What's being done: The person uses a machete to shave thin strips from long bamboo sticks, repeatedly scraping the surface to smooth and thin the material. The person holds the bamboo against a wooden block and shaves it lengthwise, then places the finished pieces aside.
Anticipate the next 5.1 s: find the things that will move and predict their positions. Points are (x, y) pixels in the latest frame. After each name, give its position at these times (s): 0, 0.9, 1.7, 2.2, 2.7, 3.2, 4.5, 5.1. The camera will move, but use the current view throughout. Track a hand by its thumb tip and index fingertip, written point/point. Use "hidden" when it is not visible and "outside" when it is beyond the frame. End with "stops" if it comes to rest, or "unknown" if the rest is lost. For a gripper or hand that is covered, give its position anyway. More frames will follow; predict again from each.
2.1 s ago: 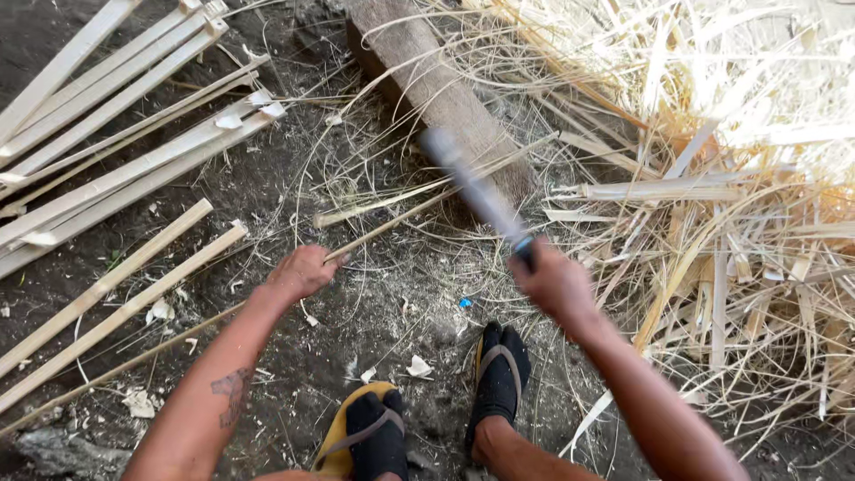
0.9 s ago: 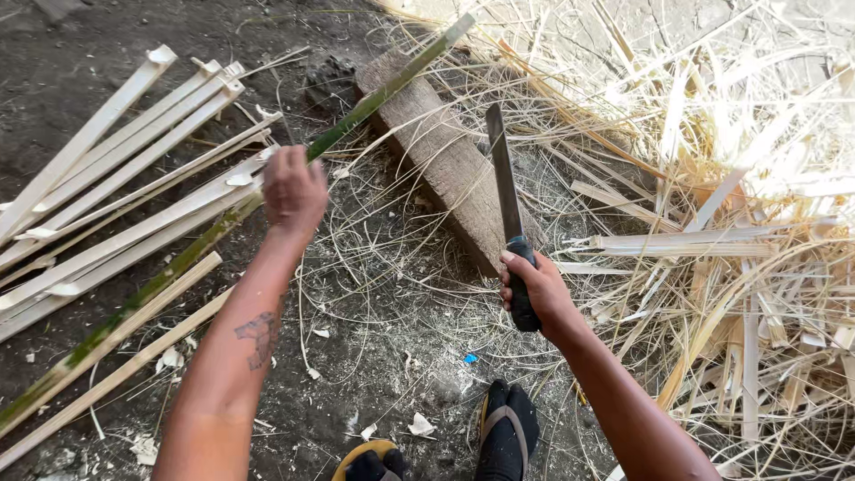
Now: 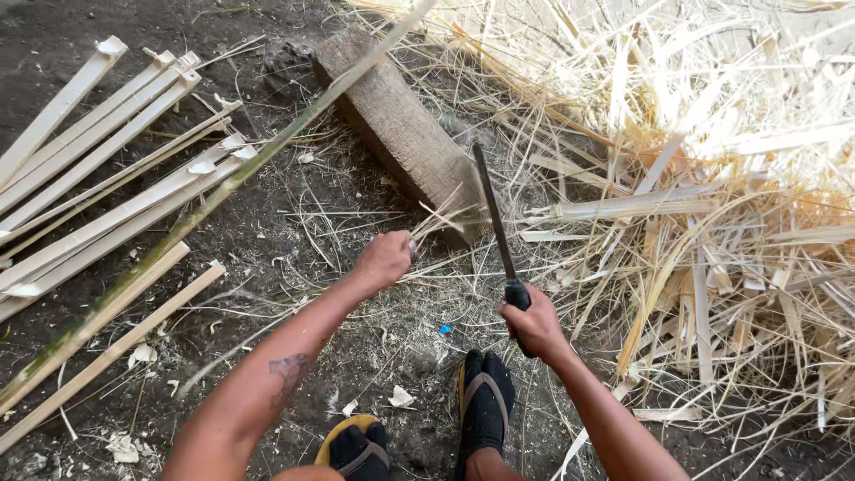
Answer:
machete with black handle: (502, 250) (571, 251) (508, 229) (539, 277) (564, 321) (421, 269) (395, 306) (410, 266)
long green-backed bamboo strip: (220, 196) (220, 196) (220, 196) (220, 196) (220, 196) (220, 196) (251, 290) (280, 108)
bunch of thin bamboo shavings: (421, 234) (458, 266) (439, 218) (524, 163) hidden hidden hidden hidden
left hand: (411, 242)/(408, 258) (417, 279)/(423, 277) (411, 238)/(418, 233) (553, 177)/(554, 179) (482, 192)/(475, 165) (144, 309)/(105, 284) (248, 297)/(237, 306) outside
right hand: (499, 310)/(510, 306) (535, 306)/(545, 302) (494, 307)/(503, 303) (519, 329)/(526, 326) (565, 367)/(579, 361) (409, 314)/(426, 306) (374, 360)/(382, 356) (385, 349)/(406, 328)

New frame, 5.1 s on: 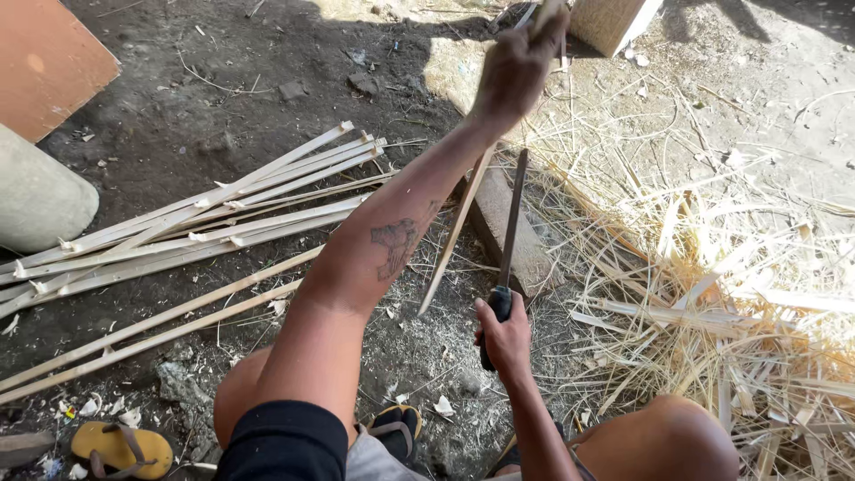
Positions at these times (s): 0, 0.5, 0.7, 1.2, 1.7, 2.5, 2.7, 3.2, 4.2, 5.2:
machete with black handle: (506, 261) (465, 305) (478, 322) (444, 286) (438, 314) (502, 219) (502, 246) (520, 274) (489, 232) (520, 249)
long green-backed bamboo strip: (486, 154) (424, 180) (427, 206) (442, 243) (441, 225) (486, 88) (491, 73) (496, 87) (525, 80) (507, 77)
left hand: (547, 31)/(557, 38) (424, 146)/(428, 178) (431, 196)/(434, 228) (394, 233)/(408, 265) (386, 237)/(400, 269) (458, 109)/(463, 146) (444, 109)/(446, 145) (449, 121)/(462, 135) (469, 117)/(479, 155) (458, 129)/(451, 161)
right hand: (478, 304)/(490, 303) (455, 344)/(466, 335) (463, 355)/(474, 351) (437, 354)/(450, 342) (444, 355)/(453, 341) (484, 262)/(496, 258) (490, 266)/(500, 260) (505, 301)/(514, 297) (486, 293)/(497, 292) (503, 301)/(510, 298)

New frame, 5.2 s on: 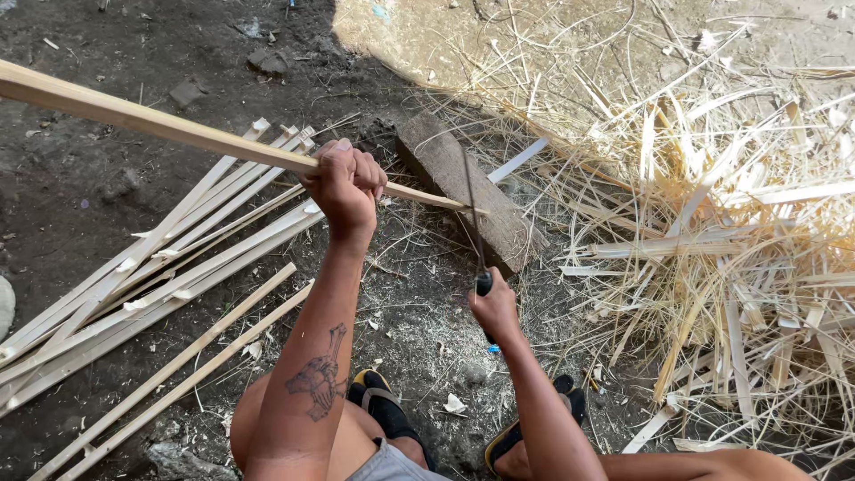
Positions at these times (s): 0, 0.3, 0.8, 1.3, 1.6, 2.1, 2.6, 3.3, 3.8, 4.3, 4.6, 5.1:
machete with black handle: (477, 234) (493, 262) (459, 228) (488, 257) (452, 221) (487, 247) (479, 284) (456, 278) stops
long green-backed bamboo strip: (281, 158) (283, 141) (348, 120) (322, 110) (330, 113) (293, 108) (181, 163) (263, 276) (136, 387) outside outside (176, 365)
left hand: (341, 151)/(346, 190) (345, 138)/(357, 158) (408, 142)/(396, 142) (393, 135)/(379, 136) (399, 136)/(382, 130) (359, 121)/(343, 119) (202, 100)/(204, 93) (365, 249)/(385, 257) (244, 333)/(260, 324) (96, 443)/(102, 436) (118, 443)/(126, 436) (217, 382)/(179, 370)
right hand: (473, 297)/(480, 291) (490, 308)/(497, 299) (457, 295)/(467, 286) (480, 299)/(487, 292) (447, 289)/(460, 282) (478, 286)/(486, 279) (472, 339)/(491, 331) (464, 244)/(471, 255) (374, 295)/(364, 261) (278, 327)/(281, 323) (235, 350)/(235, 333) (245, 287)/(215, 270)

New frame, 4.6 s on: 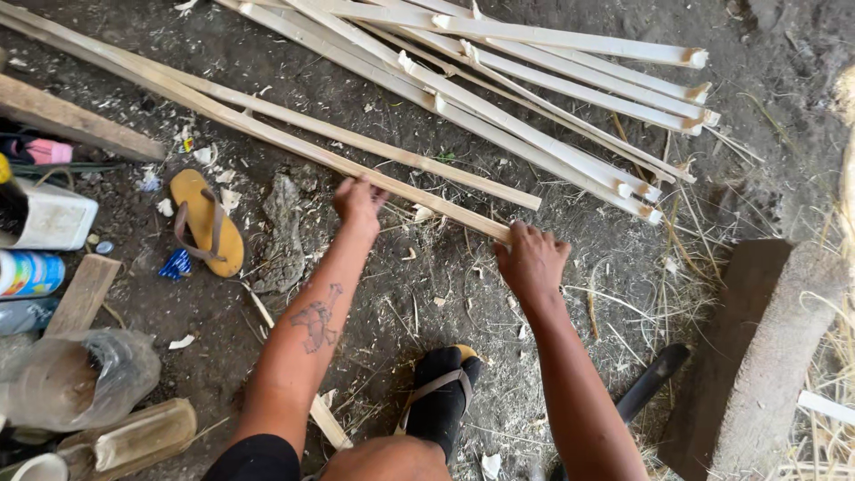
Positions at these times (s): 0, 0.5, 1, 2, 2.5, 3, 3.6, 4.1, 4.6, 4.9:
machete with black handle: (635, 401) (635, 401) (635, 401) (635, 401) (635, 434) (628, 467) (631, 460) outside outside (662, 455)
long green-backed bamboo strip: (267, 134) (499, 233) stops
long pale bamboo strip with nodes: (434, 77) (434, 77) (428, 105) (572, 261) (529, 238) (637, 352) (728, 381) (835, 450) outside outside
left hand: (365, 177)/(371, 178) (451, 233)/(450, 191) (455, 203)/(450, 162) (677, 478)/(719, 434) (559, 304)/(569, 272) (746, 438)/(780, 424) (528, 290)/(528, 293) (658, 403)/(682, 369) (628, 400)/(620, 384) (622, 426)/(615, 412)
right hand: (502, 245)/(517, 234) (563, 213)/(569, 172) (606, 219)/(596, 194) outside outside (606, 477)/outside outside outside outside outside

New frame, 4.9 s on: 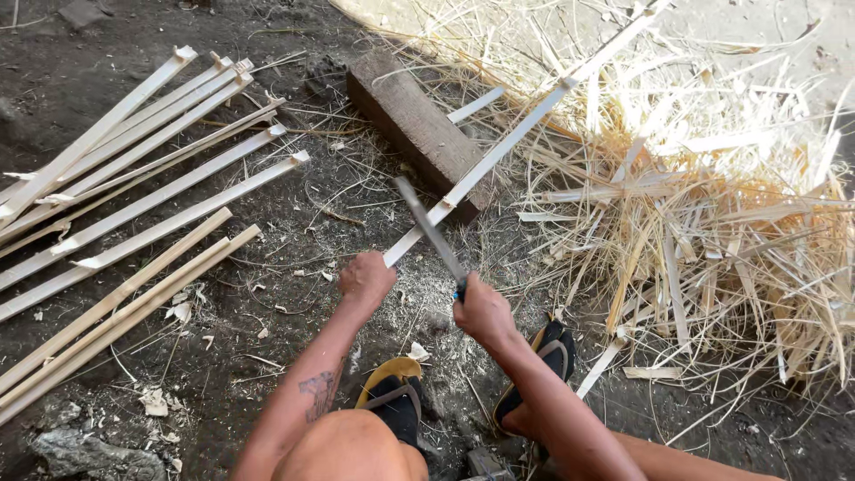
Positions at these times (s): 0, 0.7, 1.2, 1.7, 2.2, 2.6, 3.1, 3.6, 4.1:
machete with black handle: (438, 243) (415, 272) (405, 264) (487, 206) (506, 189) (425, 250) (488, 191) (472, 203) (463, 198)
long pale bamboo strip with nodes: (524, 127) (534, 137) (528, 142) (507, 156) (500, 162) (475, 178) (445, 181) (421, 212) (404, 218)
left hand: (386, 270)/(377, 269) (379, 284)/(370, 287) (381, 284)/(373, 290) (358, 298)/(352, 298) (314, 316)/(309, 319) (350, 280)/(343, 286) (309, 299)/(304, 302) (327, 291)/(320, 297) (307, 304)/(302, 309)
right hand: (464, 299)/(469, 295) (480, 283)/(484, 282) (479, 279)/(481, 279) (518, 257)/(522, 248) (514, 244)/(519, 237) (485, 261)/(486, 254) (499, 247)/(503, 238) (484, 255)/(489, 245) (499, 243)/(503, 235)

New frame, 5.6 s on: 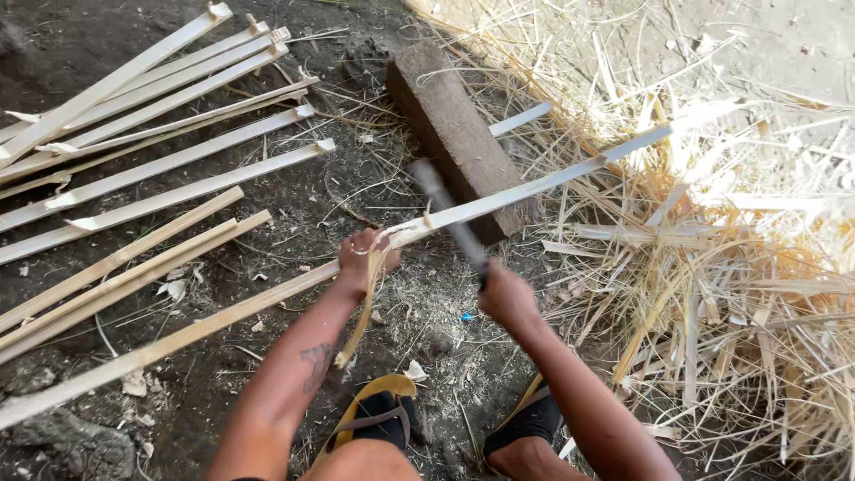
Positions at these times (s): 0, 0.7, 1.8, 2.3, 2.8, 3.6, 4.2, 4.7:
machete with black handle: (460, 230) (525, 213) (515, 213) (553, 210) (487, 222) (529, 219) (466, 261) (621, 247)
long pale bamboo strip with nodes: (341, 266) (346, 280) (325, 274) (341, 278) (309, 267) (275, 299) (270, 302) (258, 293)
left hand: (382, 250)/(376, 248) (293, 296)/(287, 297) (295, 296)/(279, 290) (334, 269)/(340, 252) (328, 264)/(322, 261) (340, 269)/(333, 281) (328, 275)/(322, 285) (297, 277)/(288, 285)
right hand: (501, 280)/(504, 273) (540, 266)/(551, 255) (535, 267)/(550, 262) (545, 265)/(557, 256) (520, 275)/(523, 267) (534, 278)/(543, 277) (517, 286)/(522, 282) (598, 275)/(603, 277)

